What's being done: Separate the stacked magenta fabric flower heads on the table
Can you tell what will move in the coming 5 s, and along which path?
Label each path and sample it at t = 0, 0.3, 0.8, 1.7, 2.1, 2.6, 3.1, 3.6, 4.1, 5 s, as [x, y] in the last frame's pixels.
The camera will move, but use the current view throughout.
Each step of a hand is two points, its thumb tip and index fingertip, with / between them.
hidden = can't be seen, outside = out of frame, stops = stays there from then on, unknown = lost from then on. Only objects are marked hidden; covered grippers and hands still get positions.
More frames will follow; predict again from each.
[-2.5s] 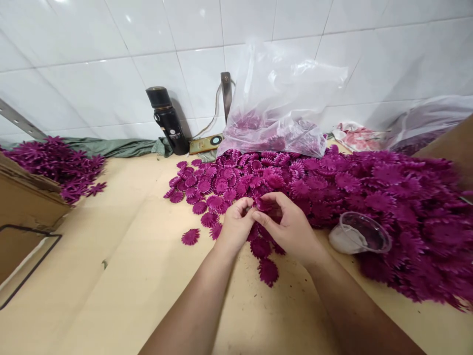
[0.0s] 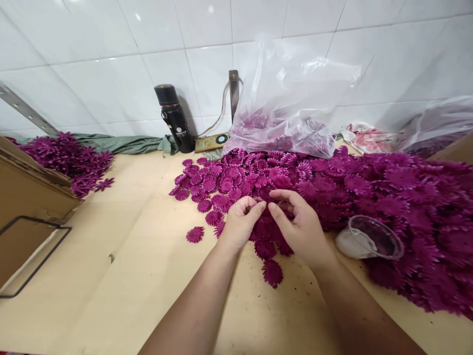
stack of magenta fabric flower heads: [265, 203] [263, 203] [269, 209] [270, 202] [276, 204] [266, 203] [233, 194] hidden hidden hidden
left hand: [270, 201]/[254, 213] [272, 200]/[260, 216] [270, 201]/[258, 213] [264, 202]/[269, 196] [276, 208]/[275, 201] [263, 200]/[261, 204] [234, 187]/[235, 194] [207, 211]/[214, 211] [212, 210]/[217, 213] [209, 208]/[208, 196]
right hand: [270, 204]/[269, 196] [267, 209]/[267, 210] [308, 188]/[312, 192] [265, 205]/[266, 206] [268, 202]/[279, 215] [260, 210]/[266, 218] [262, 219]/[267, 231] [276, 206]/[269, 208] [261, 218]/[255, 224] [261, 215]/[257, 221]

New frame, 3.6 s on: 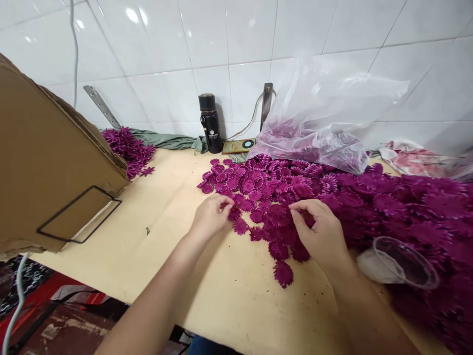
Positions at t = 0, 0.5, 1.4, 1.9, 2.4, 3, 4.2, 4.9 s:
left hand: [229, 206]/[236, 207] [234, 206]/[237, 210] [230, 204]/[230, 194] [223, 182]/[228, 178] [271, 202]/[260, 206] [264, 201]/[255, 206] [447, 258]/[434, 243] [411, 279]/[404, 261]
right hand: [295, 211]/[288, 212] [279, 220]/[272, 225] [279, 218]/[274, 223] [283, 216]/[277, 220] [372, 218]/[361, 220] [394, 268]/[390, 279] outside outside

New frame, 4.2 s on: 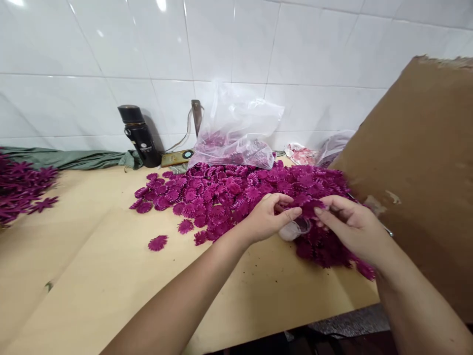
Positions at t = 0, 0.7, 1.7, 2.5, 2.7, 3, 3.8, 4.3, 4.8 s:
second stack of magenta fabric flower heads: [313, 207] [330, 220] [210, 205] [210, 208] [216, 202] [201, 209] [218, 208] [210, 209] [209, 208]
left hand: [300, 210]/[298, 204] [299, 231]/[297, 221] [210, 200]/[203, 212] [213, 205]/[208, 213] [217, 206]/[213, 213] [205, 203]/[201, 209] [222, 211]/[216, 215] [211, 208]/[211, 208] [212, 204]/[203, 218]
right hand: [312, 210]/[313, 214] [329, 223]/[329, 223] [204, 209]/[205, 208] [214, 209]/[212, 207] [221, 203]/[220, 206] [248, 187]/[245, 196] [223, 204]/[223, 208] [224, 201]/[224, 196] [210, 216]/[212, 205]

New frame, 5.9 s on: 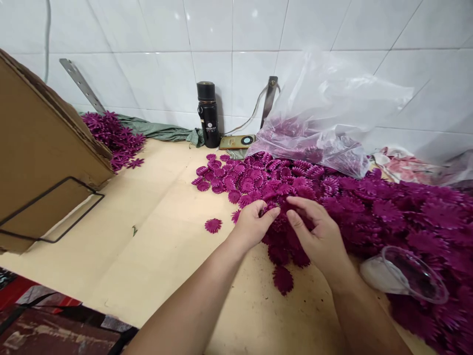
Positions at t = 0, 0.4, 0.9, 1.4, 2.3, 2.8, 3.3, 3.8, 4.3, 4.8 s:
second stack of magenta fabric flower heads: [277, 207] [290, 211] [288, 224] [274, 210] [282, 208] [294, 219] [283, 209] [289, 214] [287, 225] [279, 209]
left hand: [280, 208]/[267, 218] [298, 220]/[281, 226] [296, 223]/[291, 225] [279, 208]/[273, 216] [285, 215]/[283, 221] [293, 223]/[291, 228] [289, 214]/[276, 222] [296, 221]/[288, 224] [293, 225]/[287, 227] [287, 212]/[274, 221]
right hand: [287, 213]/[284, 201] [297, 209]/[296, 214] [316, 204]/[321, 204] [300, 206]/[303, 218] [290, 215]/[288, 210] [308, 210]/[307, 213] [292, 215]/[289, 210] [299, 213]/[298, 218] [346, 201]/[349, 208] [287, 216]/[286, 207]

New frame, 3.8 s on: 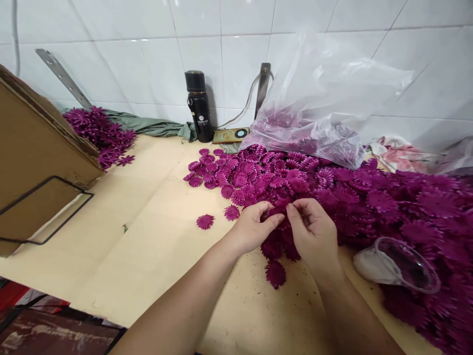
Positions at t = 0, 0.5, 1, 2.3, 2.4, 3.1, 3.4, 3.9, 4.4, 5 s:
second stack of magenta fabric flower heads: [281, 208] [279, 219] [271, 203] [280, 214] [276, 212] [272, 208] [285, 212] [276, 211] [272, 206] [287, 229]
left hand: [288, 215]/[280, 219] [285, 218]/[279, 222] [279, 206]/[265, 215] [289, 218]/[282, 220] [286, 213]/[281, 215] [281, 202]/[269, 217] [289, 216]/[273, 223] [286, 212]/[281, 211] [278, 200]/[263, 214] [296, 226]/[281, 231]
right hand: [291, 206]/[290, 212] [340, 193]/[343, 200] [279, 210]/[278, 201] [293, 199]/[288, 198] [294, 199]/[287, 196] [272, 216]/[274, 212] [294, 204]/[294, 209] [289, 203]/[290, 194] [272, 215]/[273, 211] [324, 196]/[322, 201]

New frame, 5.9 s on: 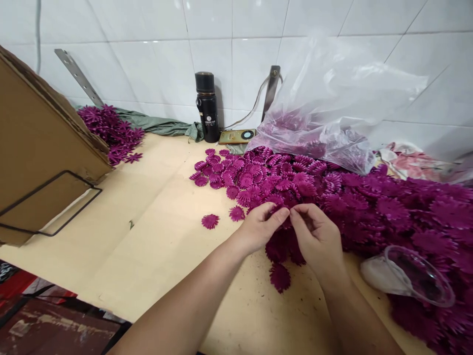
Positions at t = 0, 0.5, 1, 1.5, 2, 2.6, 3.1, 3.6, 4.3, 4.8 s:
second stack of magenta fabric flower heads: [282, 207] [297, 231] [278, 207] [299, 235] [282, 209] [287, 210] [289, 224] [282, 208] [292, 213] [284, 210]
left hand: [294, 209]/[281, 219] [306, 232]/[290, 236] [289, 206]/[272, 217] [309, 233]/[289, 238] [291, 212]/[284, 215] [296, 216]/[282, 224] [300, 223]/[289, 227] [290, 210]/[283, 213] [298, 218]/[279, 228] [296, 213]/[289, 214]
right hand: [290, 212]/[287, 215] [338, 200]/[337, 206] [279, 219]/[278, 217] [332, 202]/[332, 209] [293, 211]/[292, 200] [292, 211]/[288, 213] [329, 201]/[325, 210] [296, 210]/[293, 204] [299, 208]/[300, 213] [302, 205]/[303, 197]

